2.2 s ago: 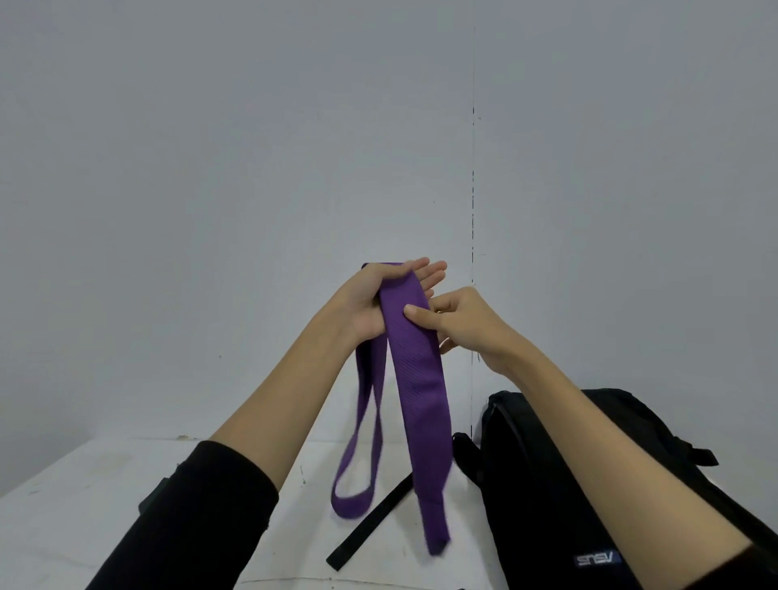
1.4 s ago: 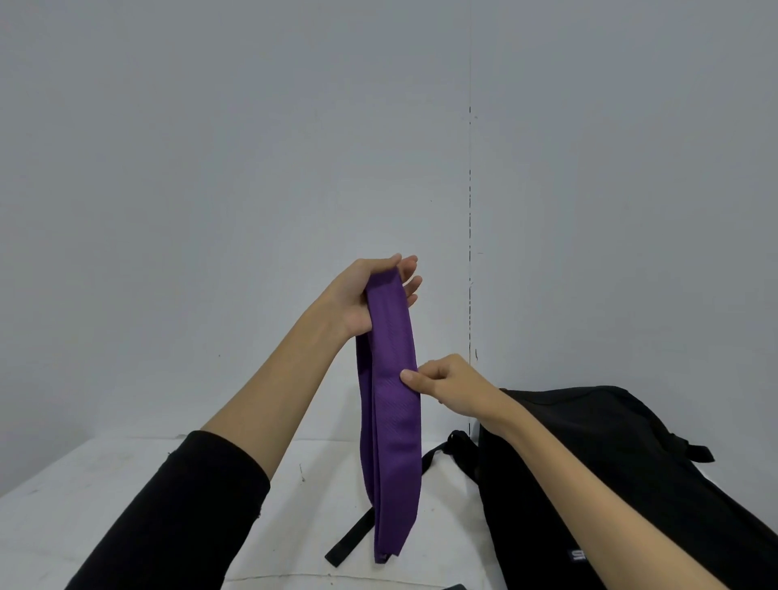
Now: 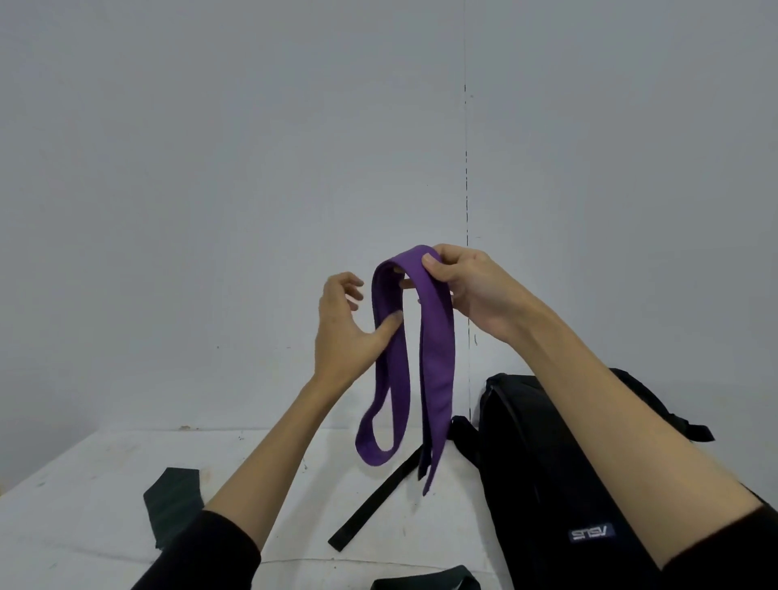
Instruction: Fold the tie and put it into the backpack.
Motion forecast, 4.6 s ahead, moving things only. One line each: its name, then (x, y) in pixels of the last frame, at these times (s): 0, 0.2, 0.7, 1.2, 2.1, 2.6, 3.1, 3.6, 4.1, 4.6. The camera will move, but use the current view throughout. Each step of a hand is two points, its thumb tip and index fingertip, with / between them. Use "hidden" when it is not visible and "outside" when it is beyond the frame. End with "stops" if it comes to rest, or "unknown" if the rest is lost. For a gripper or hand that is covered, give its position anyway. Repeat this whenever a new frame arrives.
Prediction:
purple tie: (419, 347) (419, 356) (427, 362) (430, 339) (420, 350) (427, 372) (409, 391) (422, 350) (419, 373) (417, 361)
left hand: (398, 309)/(367, 288) (390, 302)/(404, 312) (401, 310)/(415, 310) (386, 396)/(392, 406) (427, 351)/(434, 341) (386, 274)/(416, 289) (395, 249)/(410, 252) (400, 290)/(383, 265) (392, 250)/(399, 253) (385, 249)/(395, 243)
right hand: (417, 261)/(408, 271) (420, 261)/(406, 272) (415, 257)/(403, 266) (437, 218)/(423, 221) (413, 214)/(399, 201) (406, 238)/(406, 224) (404, 246)/(401, 264) (408, 249)/(403, 240) (415, 268)/(412, 255) (406, 270)/(410, 259)

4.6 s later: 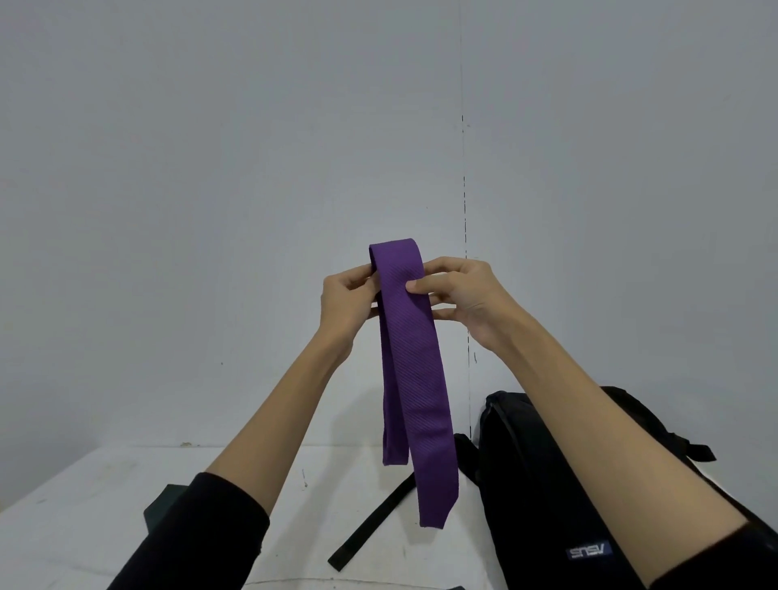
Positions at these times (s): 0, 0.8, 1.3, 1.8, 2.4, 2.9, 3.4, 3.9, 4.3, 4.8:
purple tie: (416, 377) (414, 385) (414, 382) (418, 389) (419, 353) (418, 331) (421, 348) (408, 391) (402, 392) (421, 412)
left hand: (386, 270)/(396, 264) (398, 287)/(411, 282) (402, 282)/(416, 275) (428, 321)/(440, 326) (438, 381)/(447, 384) (431, 449)/(441, 439) (430, 359)/(437, 343) (422, 333)/(438, 332) (412, 312)/(425, 311) (427, 354)/(434, 333)
right hand: (405, 290)/(409, 279) (406, 294)/(409, 281) (408, 288)/(414, 276) (404, 261)/(413, 265) (420, 223)/(423, 219) (427, 202)/(433, 197) (415, 215)/(416, 209) (451, 284)/(453, 288) (410, 342)/(397, 313) (434, 319)/(420, 307)

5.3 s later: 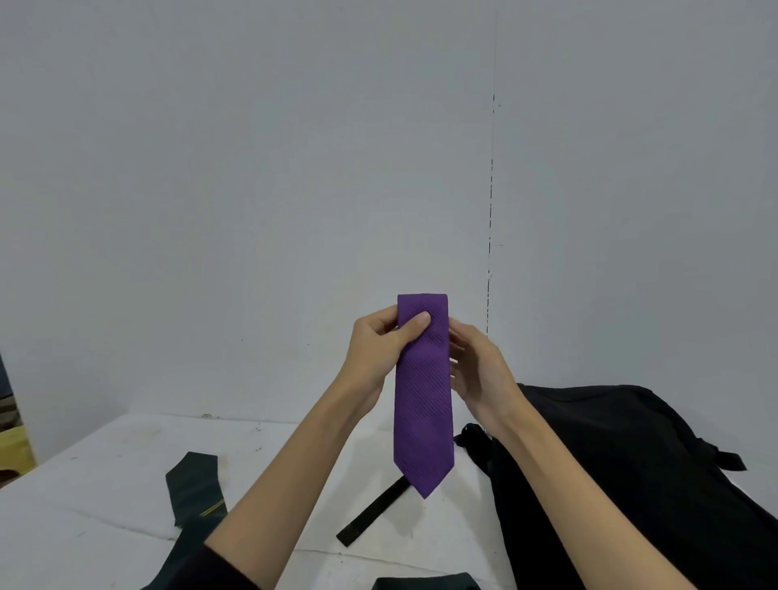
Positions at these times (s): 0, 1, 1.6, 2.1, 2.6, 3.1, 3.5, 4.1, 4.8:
purple tie: (423, 392) (442, 359) (443, 362) (427, 356) (433, 347) (417, 340) (440, 369) (473, 463) (530, 439)
black ASUS backpack: (620, 491) (620, 491) (620, 491) (620, 491) (620, 491) (620, 491) (620, 491) (627, 513) (609, 473)
left hand: (427, 315)/(433, 309) (445, 297)/(452, 297) (438, 305)/(449, 302) (434, 309)/(444, 300) (431, 289)/(413, 283) (416, 281)/(432, 284) (436, 316)/(462, 332) (483, 430)/(487, 452) (536, 411)/(537, 422)
right hand: (437, 322)/(414, 330) (457, 303)/(435, 326) (444, 306)/(440, 322) (433, 338)/(456, 320) (419, 343)/(419, 327) (414, 358)/(413, 368) (453, 379)/(449, 405) (550, 447)/(577, 433) (562, 433)/(579, 434)

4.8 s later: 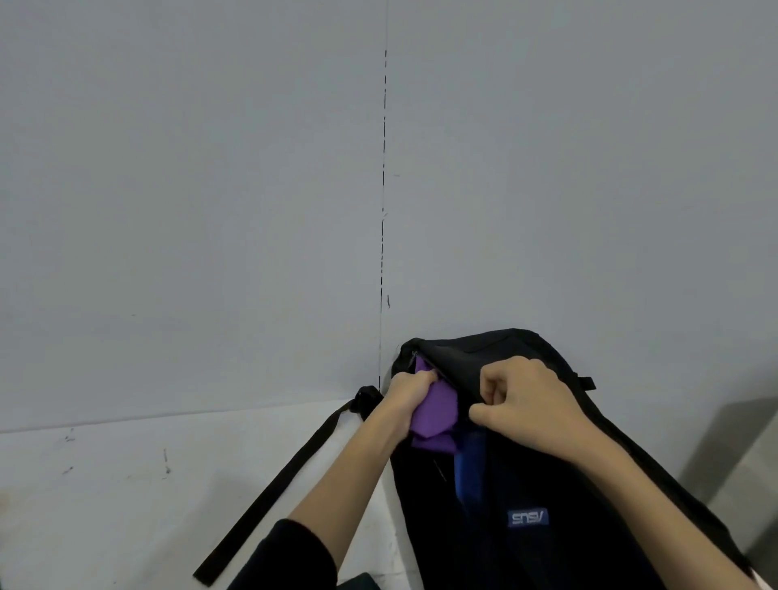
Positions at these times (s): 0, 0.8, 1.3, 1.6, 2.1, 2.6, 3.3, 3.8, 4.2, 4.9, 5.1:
purple tie: (434, 411) (436, 399) (439, 407) (441, 407) (445, 404) (434, 412) (409, 416) (411, 416) (417, 412) (426, 407) (426, 407)
dark green tie with crest: (360, 583) (360, 583) (360, 583) (360, 583) (360, 583) (360, 583) (360, 583) (360, 583) (360, 583) outside outside
black ASUS backpack: (535, 468) (535, 455) (543, 467) (548, 476) (555, 480) (573, 526) (579, 517) (577, 521) (585, 570) (394, 494) (394, 494)
left hand: (438, 373)/(438, 385) (428, 381)/(433, 370) (432, 394)/(433, 374) (436, 396)/(448, 381) (439, 397)/(428, 388) (464, 485)/(435, 452) (406, 468)/(399, 465) (394, 459)/(424, 430) (383, 467)/(383, 434) outside outside
right hand: (471, 407)/(491, 407) (448, 417)/(470, 415) (454, 418)/(476, 418) (459, 417)/(477, 418) (468, 415)/(485, 416) (465, 420)/(479, 420) (415, 426)/(397, 418) (445, 403)/(435, 369) (396, 424)/(390, 419) (217, 537)/(195, 547) (175, 483)/(157, 450)

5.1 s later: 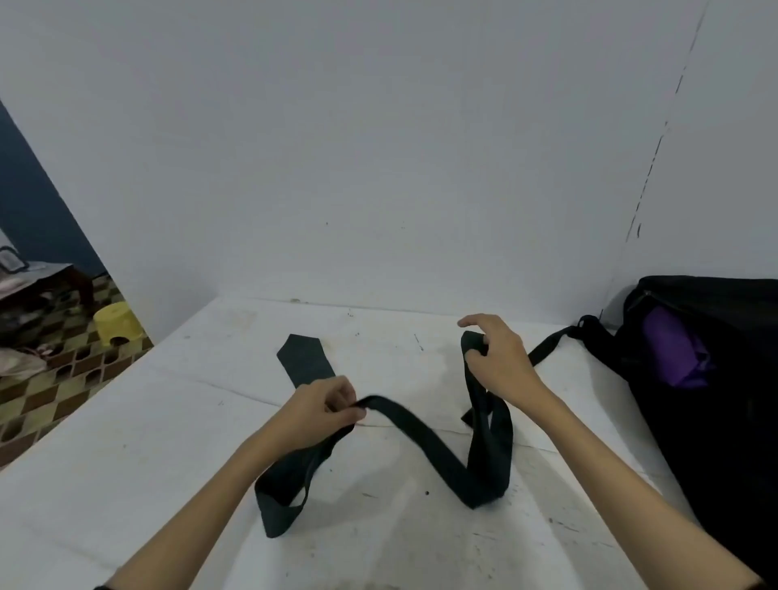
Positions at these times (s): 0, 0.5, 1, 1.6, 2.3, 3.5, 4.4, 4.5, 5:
dark green tie with crest: (389, 414) (298, 318) (277, 150) (300, 138) (324, 165) (324, 172) (317, 192) (323, 194) (327, 197)
left hand: (367, 411)/(351, 410) (331, 246)/(341, 260) (282, 26)/(309, 42) (299, 4)/(332, 5) outside/(368, 16) outside outside/(377, 26) (336, 22)/(389, 64) (332, 40)/(360, 29)
right hand: (470, 348)/(454, 323) (362, 217)/(369, 225) (400, 9)/(406, 35) (400, 10)/(390, 3) outside outside outside/(334, 5) outside/(348, 3) (331, 71)/(363, 113)

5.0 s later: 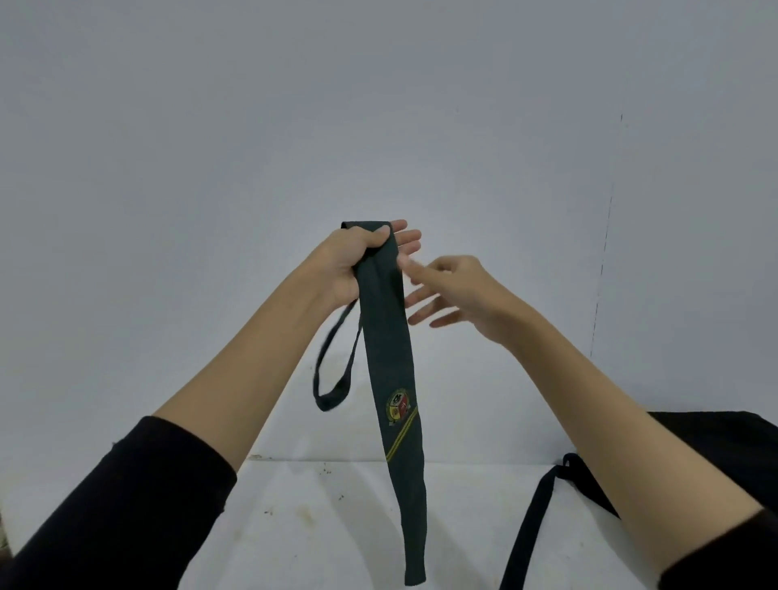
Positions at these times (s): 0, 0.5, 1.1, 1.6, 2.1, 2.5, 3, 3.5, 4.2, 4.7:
dark green tie with crest: (389, 365) (391, 374) (410, 382) (410, 377) (417, 382) (422, 366) (437, 357) (444, 360) (432, 385) (431, 407)
left hand: (388, 234)/(409, 228) (380, 249)/(402, 244) (384, 255)/(405, 259) (365, 281)/(360, 289) (403, 331)/(415, 329) (389, 383)/(402, 379) (407, 413)/(426, 412) (398, 451)/(404, 461) (421, 327)/(425, 327) (407, 318)/(415, 315)
right hand: (397, 260)/(410, 288) (391, 306)/(403, 311) (397, 292)/(381, 304) (399, 268)/(387, 280) (426, 261)/(413, 279) (438, 249)/(422, 268) (458, 247)/(440, 257) (462, 246)/(445, 258) (423, 268)/(418, 284) (422, 283)/(421, 290)

